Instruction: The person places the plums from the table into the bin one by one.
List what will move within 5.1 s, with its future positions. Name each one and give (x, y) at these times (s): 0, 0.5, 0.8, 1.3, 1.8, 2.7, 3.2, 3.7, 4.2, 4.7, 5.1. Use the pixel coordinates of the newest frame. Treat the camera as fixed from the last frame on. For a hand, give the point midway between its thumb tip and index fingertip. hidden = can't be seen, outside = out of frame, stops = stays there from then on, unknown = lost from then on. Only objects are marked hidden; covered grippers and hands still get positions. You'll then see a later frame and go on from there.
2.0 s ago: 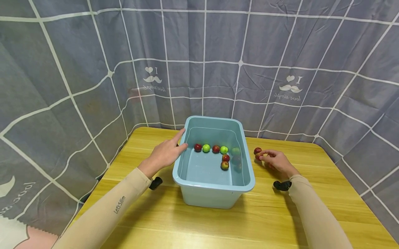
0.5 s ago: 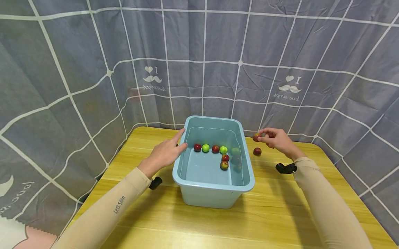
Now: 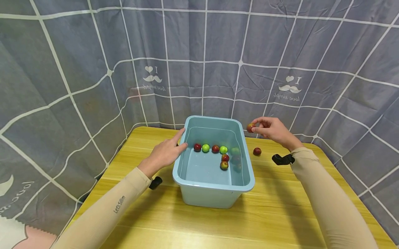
red and yellow plum: (250, 128) (238, 123) (229, 123) (218, 125) (191, 166) stops
right hand: (250, 128) (237, 122) (228, 123) (216, 124) (212, 125) (235, 120) (247, 125) (256, 131) (259, 138) (260, 143) (260, 148)

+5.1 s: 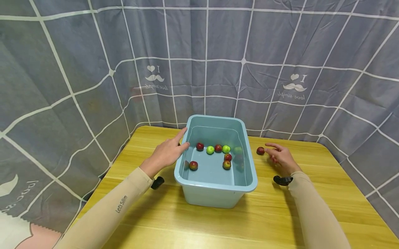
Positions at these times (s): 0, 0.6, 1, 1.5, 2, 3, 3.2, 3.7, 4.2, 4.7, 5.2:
dark red plum: (261, 151) (261, 151) (260, 151) (260, 151) (260, 151) (261, 150) (261, 149) (261, 145) (259, 138) (255, 131) (247, 124)
right hand: (263, 147) (261, 148) (260, 149) (259, 150) (260, 150) (261, 150) (260, 150) (261, 145) (259, 138) (254, 130) (246, 123)

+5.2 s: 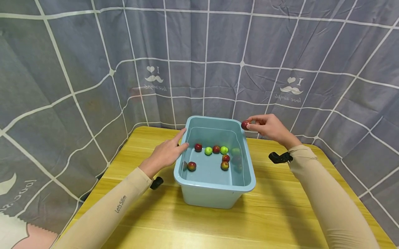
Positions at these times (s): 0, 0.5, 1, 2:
dark red plum: (245, 125) (236, 124) (224, 125) (206, 159)
right hand: (245, 124) (235, 124) (223, 125) (225, 128)

